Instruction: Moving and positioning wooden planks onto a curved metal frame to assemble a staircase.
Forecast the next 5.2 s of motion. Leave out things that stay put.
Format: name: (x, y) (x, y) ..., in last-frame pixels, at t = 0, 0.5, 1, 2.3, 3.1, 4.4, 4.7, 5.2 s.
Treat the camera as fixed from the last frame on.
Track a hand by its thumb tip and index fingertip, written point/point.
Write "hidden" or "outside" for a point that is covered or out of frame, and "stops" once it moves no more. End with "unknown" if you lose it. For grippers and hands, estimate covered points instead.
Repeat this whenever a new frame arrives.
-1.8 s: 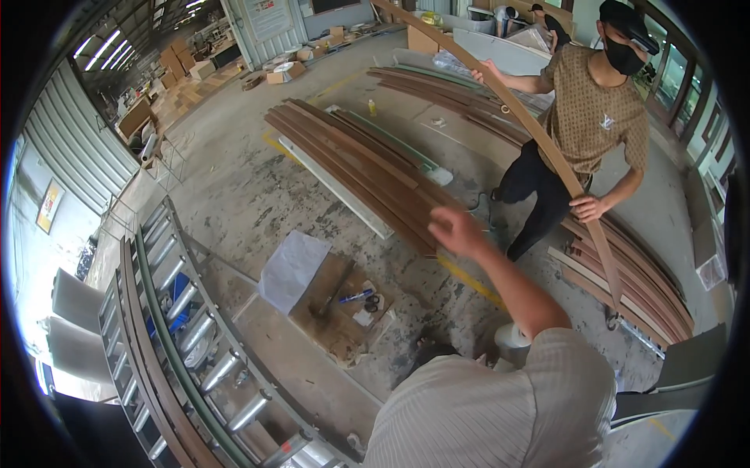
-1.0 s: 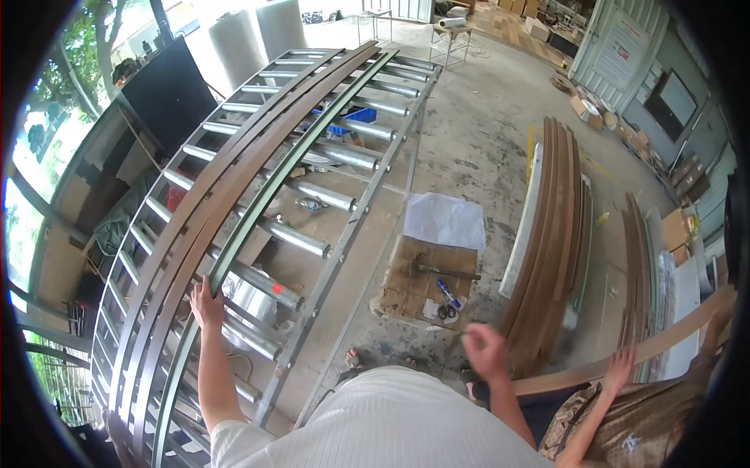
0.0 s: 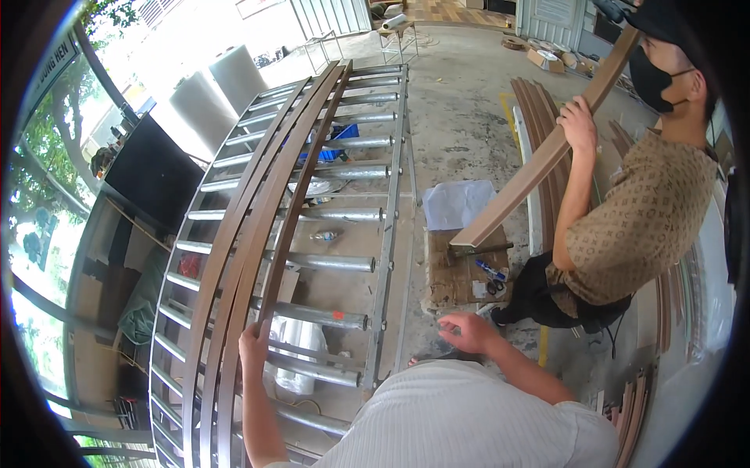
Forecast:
long brown plank with green channel underside: (291, 220) (284, 217) (294, 215) (283, 210) (227, 261) (227, 261) (227, 282) (250, 267)
long brown plank with flat green underside: (568, 131) (568, 131) (568, 131) (568, 131) (260, 183) (290, 310) (290, 299) (299, 283)
left hand: (266, 325)/(263, 331) (257, 318)/(257, 329) (275, 328)/(271, 330) (262, 345)/(256, 342) (196, 337)/(153, 319) outside (278, 419)/(246, 409) (283, 413)/(253, 403)
right hand: (442, 335)/(441, 323) (438, 325)/(438, 313) (439, 330)/(440, 318) (436, 324)/(435, 311) (266, 188)/(240, 145) (289, 360)/(281, 350) (288, 366)/(279, 356) (302, 308)/(295, 305)

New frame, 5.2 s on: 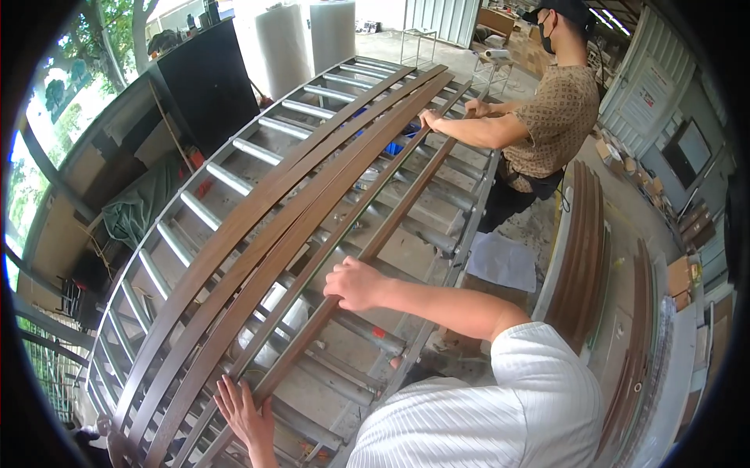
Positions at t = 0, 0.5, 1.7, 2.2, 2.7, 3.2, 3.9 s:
long brown plank with flat green underside: (349, 281) (352, 280) (350, 284) (345, 284) (267, 366) (259, 368) (233, 388)
left hand: (268, 403)/(240, 383) (272, 409)/(258, 403) (225, 367)/(202, 351) (253, 388)/(233, 368) (260, 393)/(233, 383) (160, 449)/(158, 460) outside
right hand: (340, 306)/(333, 300) (343, 321)/(338, 313) (318, 237)/(305, 218) (353, 297)/(337, 273) (360, 303)/(336, 288) (359, 293)/(338, 274) (292, 350)/(270, 331)

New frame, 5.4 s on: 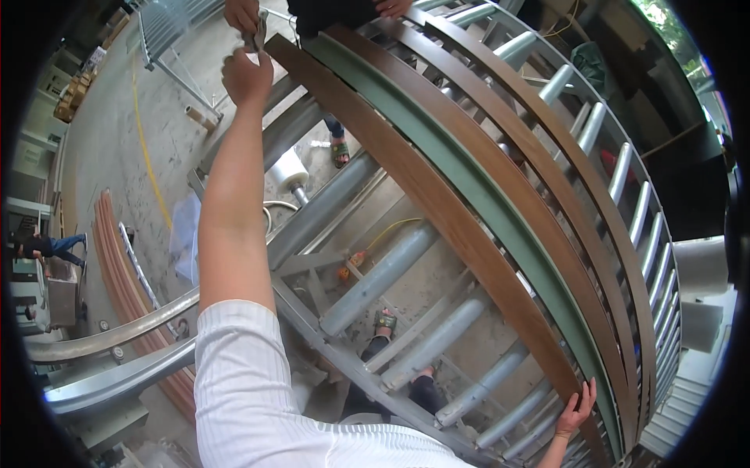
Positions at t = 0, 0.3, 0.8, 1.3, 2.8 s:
long brown plank with flat green underside: (469, 240) (466, 239) (455, 248) (491, 285) (565, 392)
crumpled grey-green rag: (257, 35) (298, 57) (284, 52) (591, 376) (621, 460)
left hand: (263, 52)/(247, 53) (300, 35)/(262, 37) (300, 69)/(294, 63) (529, 362)/(534, 358) (553, 369)/(568, 342)
right hand: (575, 394)/(584, 382) (578, 392)/(584, 385) (575, 393)/(582, 385) (564, 393)/(583, 373) (603, 446)/(613, 444)

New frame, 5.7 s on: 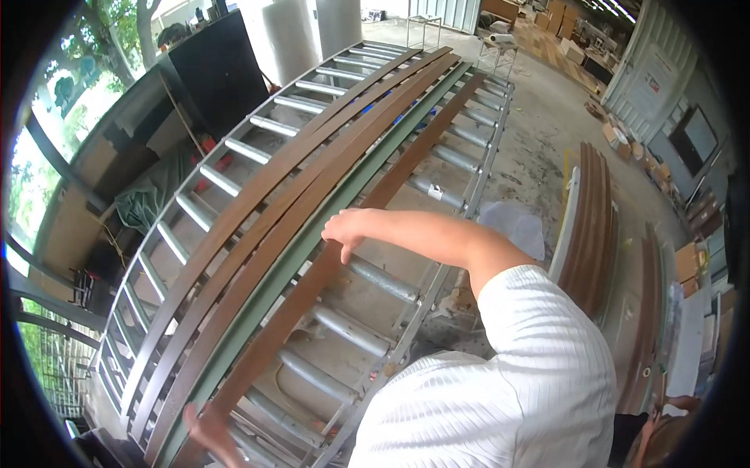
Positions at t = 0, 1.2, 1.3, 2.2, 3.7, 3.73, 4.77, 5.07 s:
long brown plank with green channel underside: (302, 243) (311, 222) (308, 220) (349, 248) (357, 263) (354, 266) (247, 407) (247, 407)
long brown plank with flat green underside: (326, 267) (396, 227) (396, 227) (396, 227) (372, 274) (369, 278) stops
long brown wood-grain plank: (279, 234) (279, 234) (279, 234) (279, 234) (279, 234) (279, 234) (325, 251) (341, 266)
left hand: (206, 407)/(192, 405) (254, 336)/(228, 321) (256, 329)/(230, 316) (260, 351)/(255, 360) (293, 379)/(266, 369) (287, 378)/(266, 371) (222, 404)/(208, 389) (250, 419)/(230, 411)
right hand: (346, 263)/(335, 242) (375, 232)/(366, 208) (351, 229)/(338, 199) (365, 217)/(365, 211) (413, 249)/(372, 207) (412, 250)/(371, 208) (345, 233)/(324, 220) (365, 250)/(342, 236)

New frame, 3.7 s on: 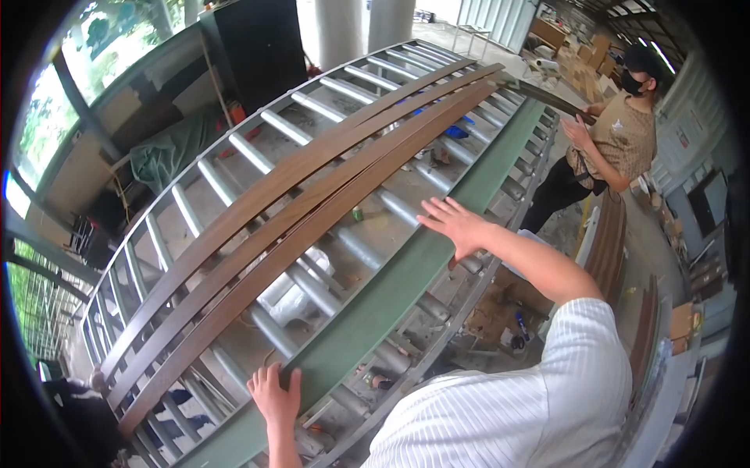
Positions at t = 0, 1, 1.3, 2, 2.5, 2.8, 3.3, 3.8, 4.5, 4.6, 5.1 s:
long brown plank with green channel underside: (396, 275) (268, 412) stops
long brown plank with flat green underside: (410, 290) (405, 288) (405, 288) hidden hidden hidden (346, 389) (348, 395) (365, 366) (367, 362) (387, 326)
long brown wood-grain plank: (314, 228) (365, 244) (387, 262) (365, 315) (312, 363) (327, 382) (328, 383) (337, 385) (383, 340) (379, 339) (378, 316)
long brown wood-grain plank: (293, 214) (293, 214) (293, 214) (293, 214) (293, 214) (293, 214) (293, 214) (293, 214) (297, 220) (300, 223) (324, 232)
left hand: (300, 374)/(279, 363) (225, 389)/(214, 371) (254, 409)/(235, 400) (288, 414)/(260, 392) (294, 405)/(262, 392) (311, 421)/(281, 411) (319, 421)/(282, 411) (317, 418)/(282, 411) (308, 418)/(286, 412) (308, 418)/(286, 413) (280, 402)/(259, 401)
right hand: (454, 268)/(423, 217) (395, 239)/(376, 221) (414, 262)/(395, 244) (432, 277)/(412, 252) (437, 270)/(419, 245) (446, 276)/(435, 255) (456, 273)/(438, 249) (452, 286)/(435, 258) (302, 229)/(292, 214) (305, 230)/(294, 216) (314, 240)/(300, 232)

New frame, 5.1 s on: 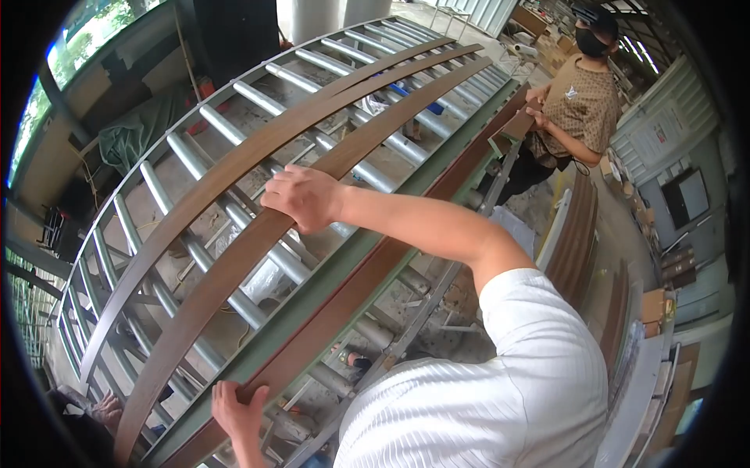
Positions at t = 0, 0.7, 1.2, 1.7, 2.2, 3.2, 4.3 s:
long brown wood-grain plank: (357, 290) (275, 217) (162, 429) (162, 429) (162, 429) (162, 429) (275, 203)
long brown wood-grain plank: (293, 205) (276, 152) (254, 367) (236, 408) (257, 389) (370, 284) (391, 288)
left hand: (259, 391)/(238, 391) (182, 292)/(168, 305) (238, 339)/(215, 324) (233, 415)/(198, 409) (240, 414)/(197, 408) (241, 432)/(208, 419) (196, 318)/(167, 299)
right hand: (285, 212)/(271, 204) (258, 169)/(239, 165) (349, 244)/(321, 234) (350, 264)/(333, 244) (360, 307)/(341, 281) (379, 303)/(356, 275) (321, 259)/(315, 224)

